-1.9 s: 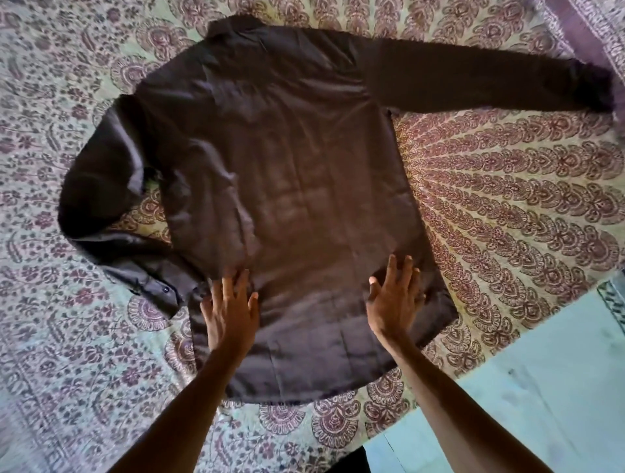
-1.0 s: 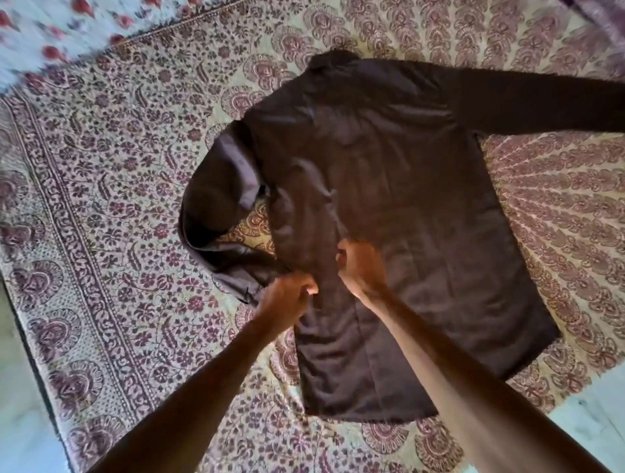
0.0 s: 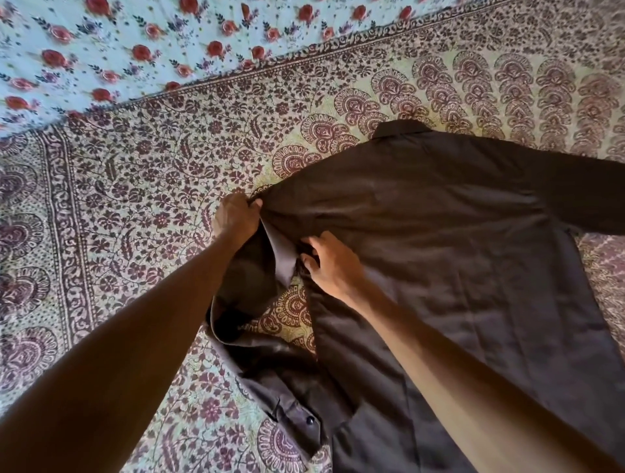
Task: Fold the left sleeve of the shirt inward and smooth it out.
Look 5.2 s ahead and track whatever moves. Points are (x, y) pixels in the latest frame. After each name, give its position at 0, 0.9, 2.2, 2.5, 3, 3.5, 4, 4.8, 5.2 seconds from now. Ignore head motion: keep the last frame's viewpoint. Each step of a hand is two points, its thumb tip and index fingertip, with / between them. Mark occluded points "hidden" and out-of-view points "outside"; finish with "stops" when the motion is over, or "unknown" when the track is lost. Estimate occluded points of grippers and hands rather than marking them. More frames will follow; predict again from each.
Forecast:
dark brown long-sleeved shirt: (449, 302) (453, 320) (348, 311) (332, 321) (345, 321) (441, 301) stops
left hand: (259, 200)/(247, 205) (225, 338)/(222, 353) (23, 359)/outside outside outside (285, 245)/(275, 219) (288, 222)/(282, 197) (132, 285)/(106, 268) (70, 325)/(46, 307)
right hand: (302, 254)/(303, 239) (267, 367)/(278, 355) (128, 344)/(131, 314) (115, 338)/(118, 310) (210, 291)/(212, 266) (310, 240)/(311, 212) (310, 215)/(304, 192) (166, 286)/(175, 251) (155, 295)/(159, 260)

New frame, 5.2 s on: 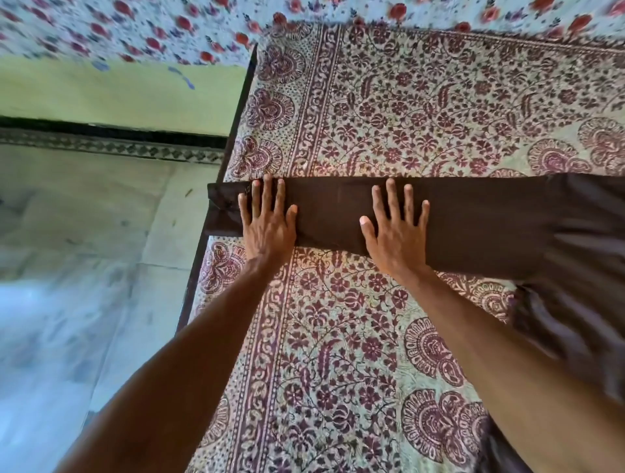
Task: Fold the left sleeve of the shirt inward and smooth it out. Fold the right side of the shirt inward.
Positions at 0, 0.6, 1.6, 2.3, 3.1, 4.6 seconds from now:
dark brown long-sleeved shirt: (591, 317) (591, 317) outside outside outside outside
left hand: (291, 206)/(277, 181) (371, 235)/(365, 222) outside/(616, 303) outside outside outside
right hand: (365, 220)/(379, 191) (494, 235)/(487, 220) outside outside outside outside

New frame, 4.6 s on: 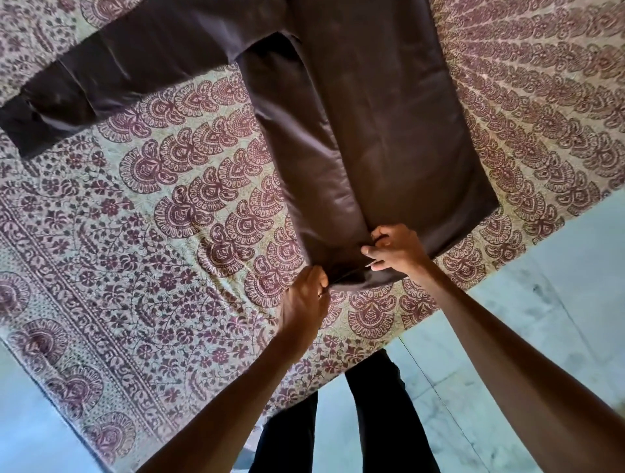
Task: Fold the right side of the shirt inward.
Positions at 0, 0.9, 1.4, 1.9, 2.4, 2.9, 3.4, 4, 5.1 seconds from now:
dark brown long-sleeved shirt: (347, 98) (335, 99) (340, 101) (340, 101) (338, 98) (337, 92) (335, 84) (332, 83) (324, 77)
left hand: (326, 290)/(324, 283) (334, 309)/(324, 298) (321, 240)/(318, 241) (257, 53)/(261, 44) outside outside outside outside (264, 149)/(258, 163)
right hand: (365, 254)/(371, 246) (370, 261)/(378, 266) (358, 221)/(369, 221) (301, 77)/(312, 73) (293, 44)/(291, 30) (285, 42)/(286, 16) (277, 32)/(276, 25) (279, 54)/(291, 58) (289, 217)/(303, 218)

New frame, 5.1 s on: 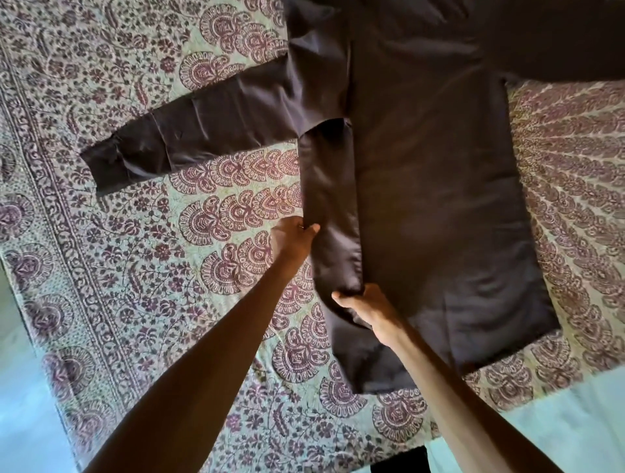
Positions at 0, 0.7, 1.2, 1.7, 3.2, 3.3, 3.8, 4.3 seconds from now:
left hand: (319, 225)/(310, 237) (325, 328)/(316, 324) (309, 170)/(299, 157) (284, 45)/(289, 14) (259, 48)/(260, 32) (242, 75)/(235, 62) (219, 143)/(223, 152) (282, 110)/(291, 116)
right hand: (331, 296)/(345, 302) (357, 362)/(375, 353) (348, 194)/(364, 180) (345, 128)/(341, 68) (336, 121)/(335, 82) (339, 125)/(332, 90) (209, 194)/(217, 193) (281, 233)/(278, 214)

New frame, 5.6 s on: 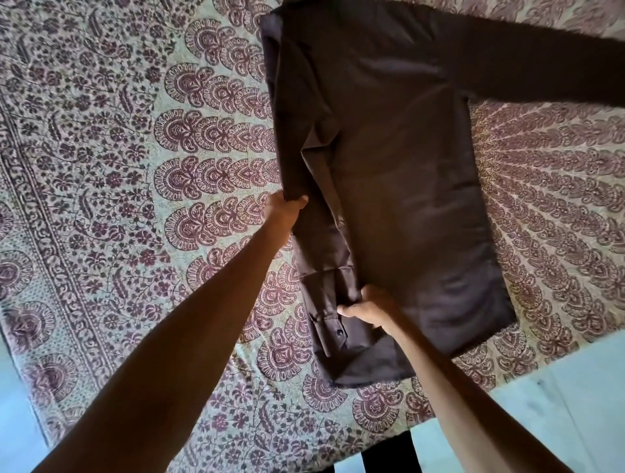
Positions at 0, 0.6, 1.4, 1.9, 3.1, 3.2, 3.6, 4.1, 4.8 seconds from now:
left hand: (312, 197)/(299, 198) (282, 91)/(273, 96) (277, 39)/(258, 36) (268, 38)/(251, 41) (302, 193)/(297, 205) (304, 208)/(301, 222) (306, 243)/(300, 258) (322, 325)/(311, 328) (288, 142)/(267, 131)
right hand: (336, 310)/(355, 310) (318, 112)/(331, 134) (349, 104)/(358, 108) (359, 99)/(364, 113) (356, 181)/(358, 199) (357, 188)/(357, 203) (350, 233)/(362, 238) (363, 320)/(375, 316) (336, 155)/(341, 145)

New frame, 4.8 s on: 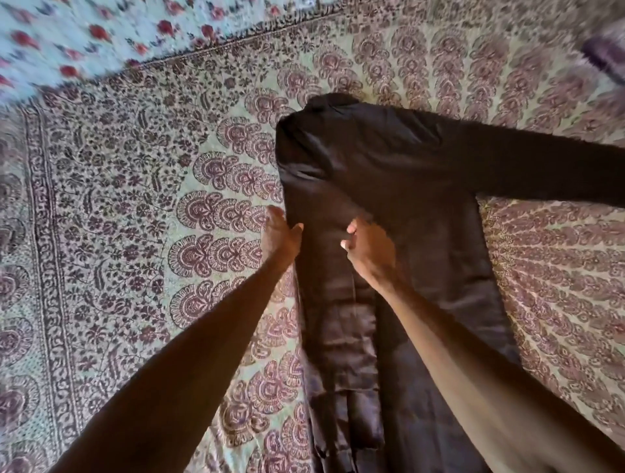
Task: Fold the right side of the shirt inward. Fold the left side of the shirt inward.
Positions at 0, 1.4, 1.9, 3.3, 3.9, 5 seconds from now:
dark brown long-sleeved shirt: (386, 273) (383, 251) (384, 265) (384, 265) (384, 265) hidden
left hand: (300, 226)/(280, 215) (279, 116)/(281, 115) (306, 155)/(306, 136) (323, 317)/(307, 288) (397, 203)/(403, 193) unknown
right hand: (346, 241)/(351, 231) (308, 196)/(314, 169) (307, 205)/(319, 175) (350, 311)/(362, 277) (462, 223)/(487, 209) unknown

